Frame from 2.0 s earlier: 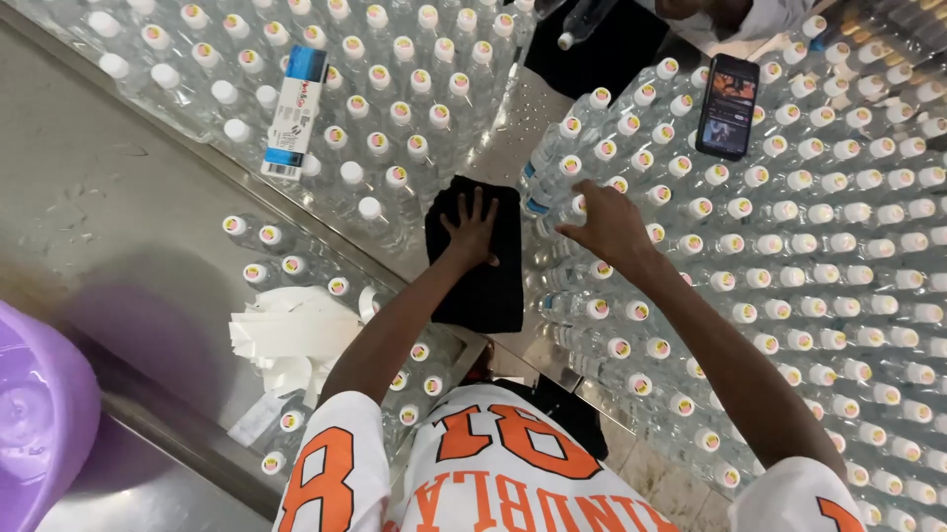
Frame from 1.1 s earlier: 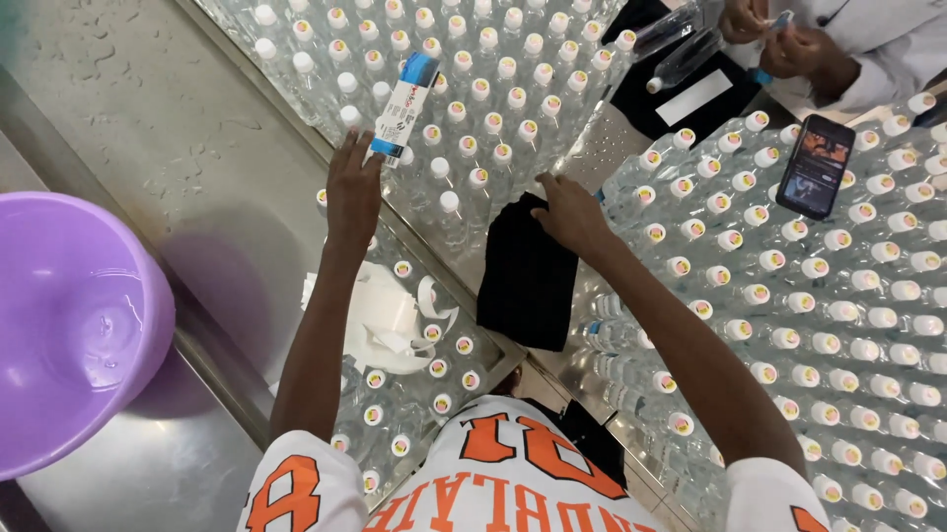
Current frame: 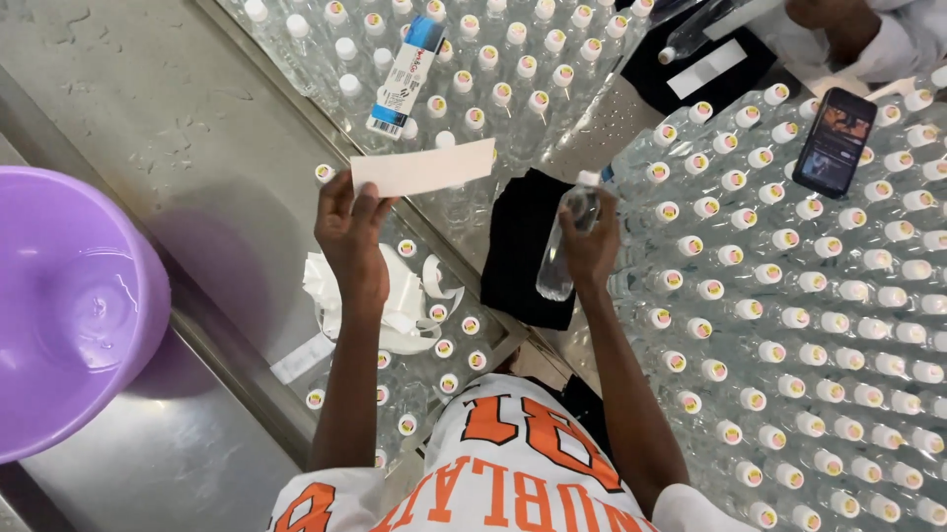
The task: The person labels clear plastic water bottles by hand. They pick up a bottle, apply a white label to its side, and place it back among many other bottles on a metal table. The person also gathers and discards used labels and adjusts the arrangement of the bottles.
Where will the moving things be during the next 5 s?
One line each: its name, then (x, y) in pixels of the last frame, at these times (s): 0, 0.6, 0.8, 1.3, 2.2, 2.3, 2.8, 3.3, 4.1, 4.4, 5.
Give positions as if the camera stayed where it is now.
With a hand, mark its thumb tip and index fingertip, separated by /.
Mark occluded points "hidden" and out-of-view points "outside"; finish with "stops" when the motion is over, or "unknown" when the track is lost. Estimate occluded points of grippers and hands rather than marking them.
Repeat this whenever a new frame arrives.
clear plastic water bottle: (568, 236) (515, 264) stops
white and blue bottle label: (423, 168) (467, 221) (488, 223) (485, 236) (530, 275) (531, 278) (556, 280) (532, 264) (549, 290) (568, 262) (569, 288)
left hand: (369, 187)/(353, 173) (416, 240)/(399, 225) (429, 241)/(414, 221) (435, 244)/(422, 221) (505, 271)/(504, 259) (508, 273)/(507, 260) (545, 276)/(551, 258) (496, 252)/(506, 233) (544, 278)/(540, 245) (555, 287)/(553, 270) (567, 290)/(567, 263)
right hand: (561, 207)/(592, 189) (508, 250)/(541, 228) (511, 247)/(538, 236) (565, 237)/(585, 213) (517, 278)/(518, 245) (518, 282)/(518, 251) (564, 269)/(561, 260) (574, 278)/(575, 275) (568, 278)/(570, 270) (587, 266)/(586, 259) (580, 274)/(578, 270)

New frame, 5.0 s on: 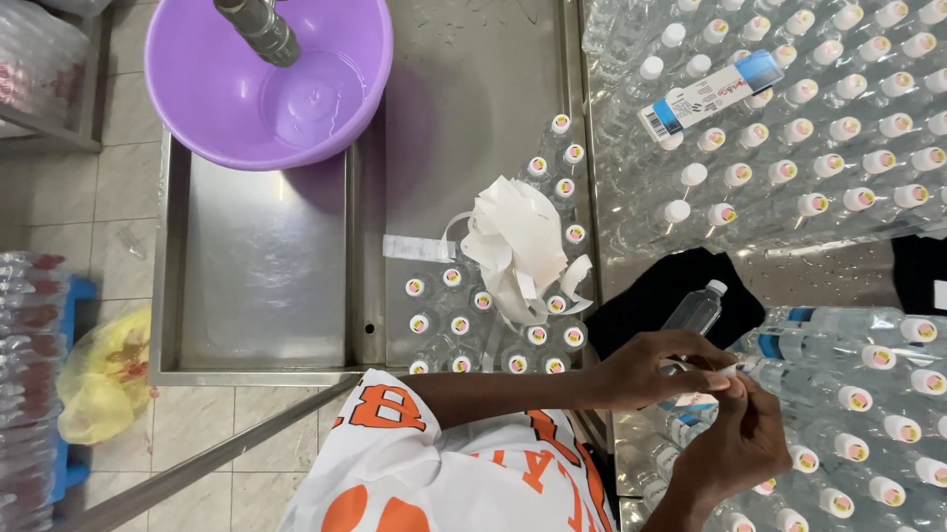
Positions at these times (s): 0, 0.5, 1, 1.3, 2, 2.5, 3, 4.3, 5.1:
white and blue bottle label: (707, 383) (700, 371) (708, 368) (700, 373) (688, 335) (743, 371) (782, 449) (682, 364) (701, 364)
white label backing paper: hidden hidden hidden hidden (662, 301) (649, 251) (576, 159) hidden hidden
left hand: (717, 386)/(731, 362) (705, 356)/(719, 349) (709, 359)/(730, 345) (704, 362)/(714, 349) (654, 272)/(654, 294) (619, 193)/(626, 214) (532, 119)/(536, 148) (685, 344)/(694, 324) (666, 385)/(656, 378)
right hand: (733, 381)/(735, 376) (721, 364)/(723, 358) (735, 368)/(726, 359) (716, 367)/(716, 361) (715, 364)/(711, 363) (785, 444)/(774, 440) (818, 512)/(820, 496) (777, 390)/(749, 356) (725, 383)/(713, 381)

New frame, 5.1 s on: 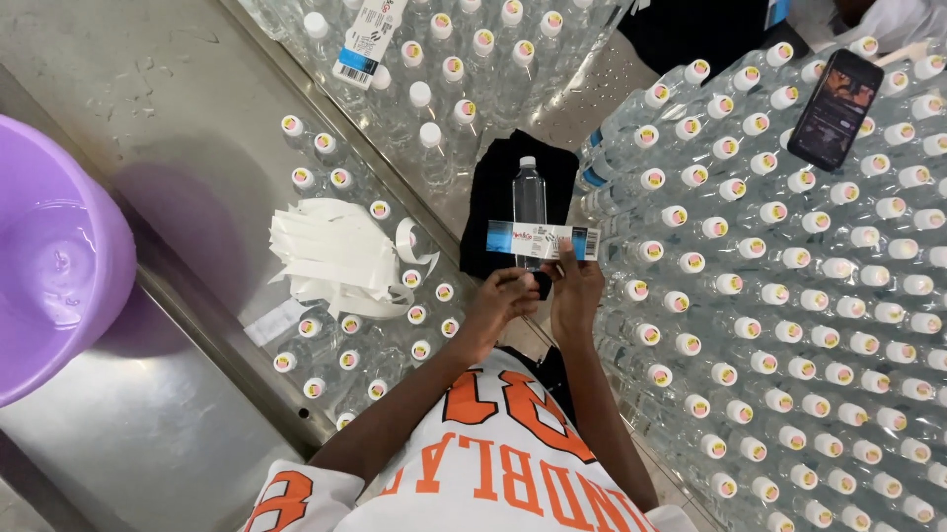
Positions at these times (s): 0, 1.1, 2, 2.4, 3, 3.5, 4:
clear plastic water bottle: (530, 213) (530, 213) (529, 215) (533, 210) (516, 226) (536, 248) (610, 267)
white and blue bottle label: (542, 241) (530, 248) (532, 247) (546, 242) (558, 258) (559, 293) (578, 277)
left hand: (530, 277)/(527, 274) (511, 248)/(504, 251) (517, 252)/(510, 256) (503, 240)/(490, 248) (518, 187)/(487, 170) (562, 230)/(533, 194) (646, 293)/(586, 178)
right hand: (566, 242)/(559, 246) (554, 243)/(551, 252) (539, 240)/(546, 245) (539, 250)/(572, 238) (551, 296)/(574, 268) (577, 286)/(558, 256) (596, 269)/(642, 238)

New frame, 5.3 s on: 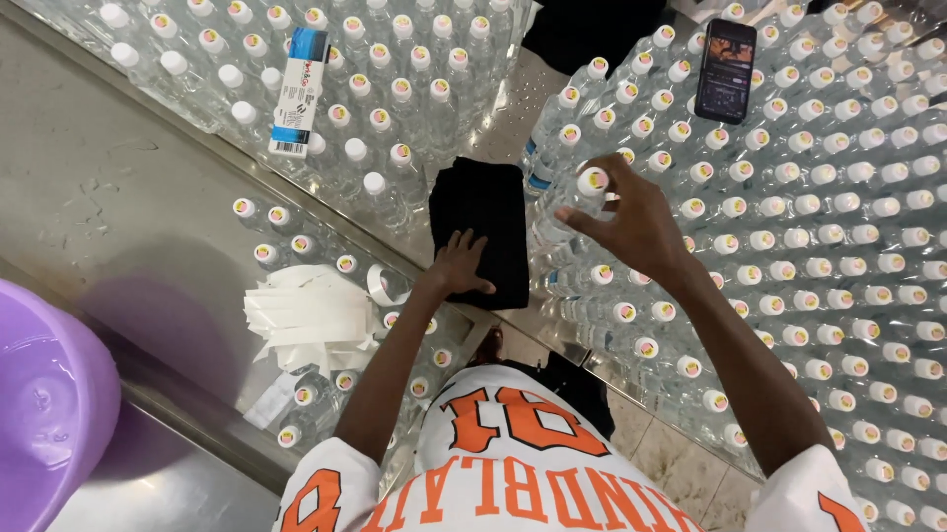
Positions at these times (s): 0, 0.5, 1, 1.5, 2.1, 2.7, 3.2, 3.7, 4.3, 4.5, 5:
clear plastic water bottle: (411, 182) (411, 182) (411, 182) (449, 179) (465, 253) (485, 242) stops
white and blue bottle label: (299, 92) (299, 92) (299, 92) (299, 92) (299, 92) (294, 92) (284, 89) (381, 158) (501, 250) (535, 257) (504, 253)
left hand: (498, 293)/(484, 238) (408, 206)/(406, 199) (309, 169)/(303, 133) (332, 209)/(325, 179) (291, 177)/(290, 136) (298, 159)/(300, 144) (274, 147)/(272, 140) (355, 193)/(336, 173) (482, 242)/(477, 230) (522, 255)/(518, 242) (454, 226)/(441, 203)
right hand: (560, 210)/(585, 171) (553, 229)/(559, 204) (418, 190)/(426, 138) (432, 189)/(467, 156) (456, 253)/(487, 219) (480, 238)/(504, 214) (481, 246)/(500, 225) (470, 225)/(465, 204) (491, 256)/(494, 236) (522, 251)/(525, 237) (543, 287)/(550, 286)

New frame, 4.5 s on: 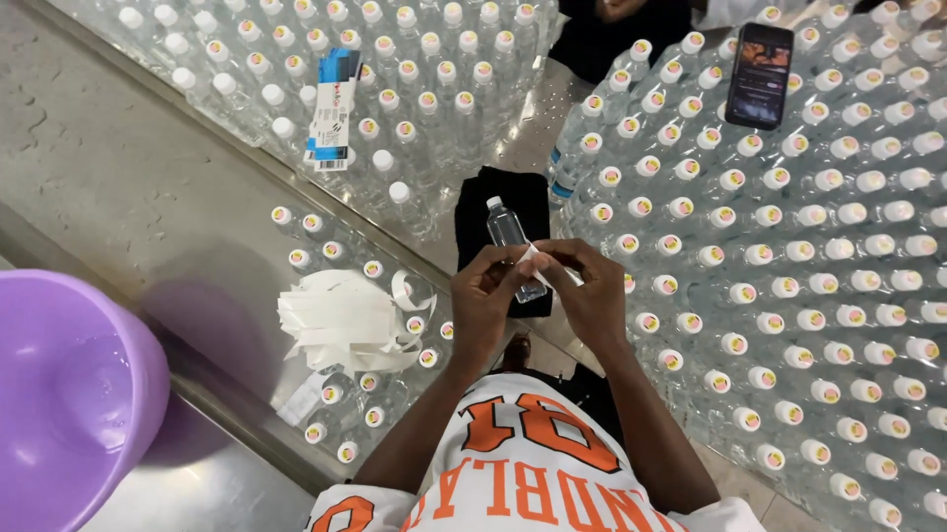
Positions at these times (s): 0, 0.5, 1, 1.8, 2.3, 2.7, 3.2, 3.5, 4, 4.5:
white and blue bottle label: (545, 266) (515, 262) (554, 266) (523, 284) (552, 292) (538, 257) (517, 281) (515, 268) (532, 271) (526, 271)
white label backing paper: hidden hidden hidden hidden (317, 324) (334, 316) stops
left hand: (535, 264)/(531, 251) (469, 235)/(458, 213) (525, 255)/(507, 229) (510, 270)/(520, 266) (257, 334)/(257, 331) (416, 294)/(405, 273) (500, 278)/(492, 245) (483, 272)/(473, 249) (519, 291)/(510, 292) (511, 279)/(508, 288)
right hand: (536, 260)/(539, 247) (558, 296)/(566, 295) (591, 259)/(589, 255) (540, 282)/(540, 281) (613, 280)/(605, 277) (585, 246)/(580, 239) (534, 267)/(560, 237) (539, 260)/(542, 280) stops

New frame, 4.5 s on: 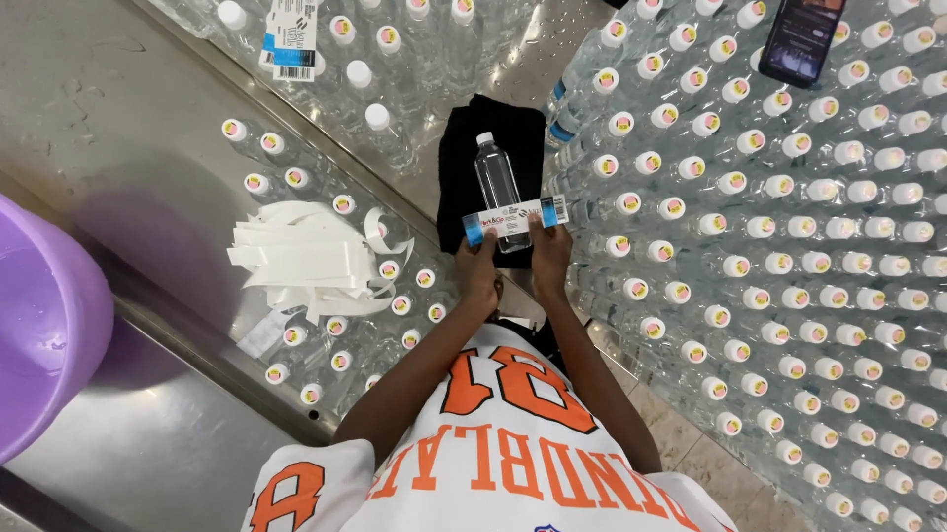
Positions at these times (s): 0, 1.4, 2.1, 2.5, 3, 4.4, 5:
clear plastic water bottle: (500, 192) (500, 192) (497, 178) (498, 184) (468, 197) (615, 245) (584, 283)
white and blue bottle label: (515, 219) (501, 215) (500, 214) (505, 221) (515, 209) (547, 220) (537, 282)
left hand: (496, 225)/(492, 234) (478, 215)/(472, 213) (484, 216)/(484, 220) (480, 219)/(452, 224) (463, 160)/(435, 161) (568, 275)/(557, 233) (542, 316)/(530, 261)
right hand: (532, 212)/(529, 225) (518, 211)/(519, 218) (491, 216)/(539, 208) (504, 231)/(549, 212) (524, 245)/(549, 214) (657, 241)/(688, 224) (570, 301)/(619, 259)

